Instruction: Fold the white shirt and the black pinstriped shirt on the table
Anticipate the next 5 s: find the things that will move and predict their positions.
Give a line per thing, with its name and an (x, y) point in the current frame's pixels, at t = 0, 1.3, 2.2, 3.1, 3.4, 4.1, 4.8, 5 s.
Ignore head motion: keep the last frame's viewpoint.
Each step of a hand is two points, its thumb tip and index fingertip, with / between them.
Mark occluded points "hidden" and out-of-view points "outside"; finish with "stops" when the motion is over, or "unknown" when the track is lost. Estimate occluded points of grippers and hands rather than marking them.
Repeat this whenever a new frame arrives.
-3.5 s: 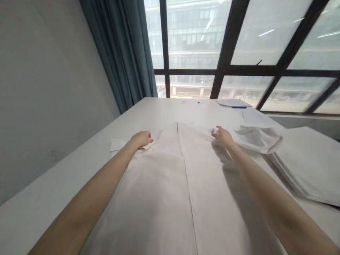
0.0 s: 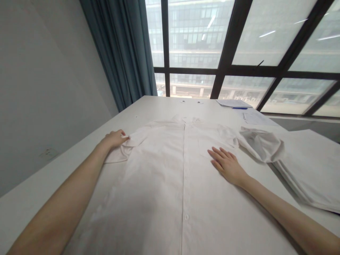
right hand: (212, 161)/(208, 152) (218, 158)/(215, 149) (231, 212)/(223, 187) (224, 234)/(210, 207) (229, 218)/(216, 194) (193, 177)/(186, 164) (201, 148)/(199, 141) (209, 145)/(208, 139)

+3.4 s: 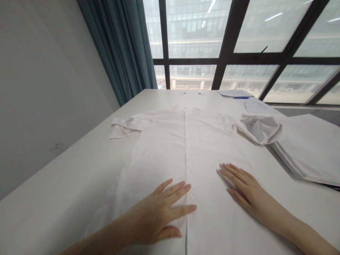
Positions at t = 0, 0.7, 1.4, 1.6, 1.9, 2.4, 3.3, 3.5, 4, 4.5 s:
left hand: (180, 239)/(196, 210) outside/(199, 230) outside/(199, 230) unknown
right hand: (228, 191)/(217, 172) (195, 160)/(188, 149) (202, 135)/(200, 129) (211, 132)/(209, 127) (208, 142)/(206, 135) (204, 168)/(197, 157) (204, 168)/(197, 157) unknown

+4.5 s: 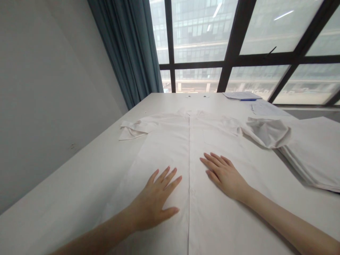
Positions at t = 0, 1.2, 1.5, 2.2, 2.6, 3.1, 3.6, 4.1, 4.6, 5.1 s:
left hand: (177, 209)/(183, 179) (179, 124)/(179, 123) (180, 127)/(179, 122) (187, 126)/(185, 120) (189, 129)/(190, 124) (190, 131)/(190, 125) (190, 131)/(190, 124) (189, 127)/(187, 120) (179, 112)/(181, 112) (178, 122)/(181, 117)
right hand: (208, 171)/(201, 159) (216, 128)/(209, 124) (213, 125)/(209, 123) (208, 128)/(203, 126) (211, 125)/(210, 122) (202, 124)/(201, 120) (202, 113)/(205, 109) (205, 113)/(202, 112) (206, 116)/(203, 115) (206, 119)/(202, 115)

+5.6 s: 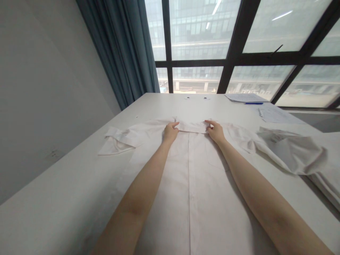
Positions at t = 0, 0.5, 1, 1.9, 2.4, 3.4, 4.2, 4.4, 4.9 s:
left hand: (177, 128)/(179, 123) (177, 127)/(179, 126) (177, 128)/(180, 122) (183, 130)/(180, 125) (179, 128)/(174, 121) (190, 131)/(188, 124) (175, 126)/(177, 122) (182, 127)/(184, 123) (191, 133)/(188, 125)
right hand: (209, 128)/(204, 122) (198, 131)/(193, 126) (200, 130)/(194, 129) (204, 129)/(200, 127) (204, 129)/(201, 127) (205, 130)/(204, 124) (209, 128)/(203, 125) (204, 128)/(199, 125) (195, 133)/(194, 126)

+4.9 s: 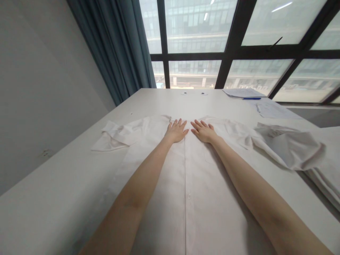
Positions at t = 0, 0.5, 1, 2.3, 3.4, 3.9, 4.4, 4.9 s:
white button-up shirt: (185, 178) (185, 178) (185, 178) (187, 197) (186, 191) stops
left hand: (188, 130)/(185, 121) (167, 130)/(166, 124) (178, 142)/(175, 133) (169, 155)/(173, 147) (141, 235)/(150, 225) (117, 199)/(123, 193) (102, 225)/(137, 192) outside/(146, 219)
right hand: (192, 129)/(191, 123) (208, 129)/(210, 123) (213, 143)/(212, 135) (231, 175)/(222, 172) (241, 148)/(237, 144) (237, 153)/(229, 153) (226, 158)/(224, 167) (215, 166)/(207, 162)

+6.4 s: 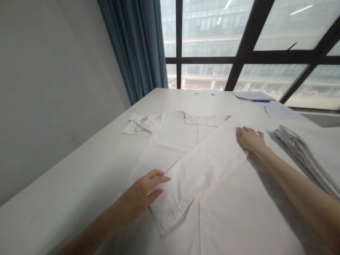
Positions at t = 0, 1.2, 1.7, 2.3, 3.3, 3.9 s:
left hand: (160, 188)/(170, 181) (168, 214)/(172, 213) (169, 209)/(168, 216) (164, 196)/(166, 203) (173, 226)/(178, 213) (165, 229)/(181, 214)
right hand: (239, 133)/(236, 130) (254, 146)/(243, 144) (256, 144)/(244, 144) (195, 233)/(192, 233) (203, 214)/(192, 214) (196, 203)/(190, 198)

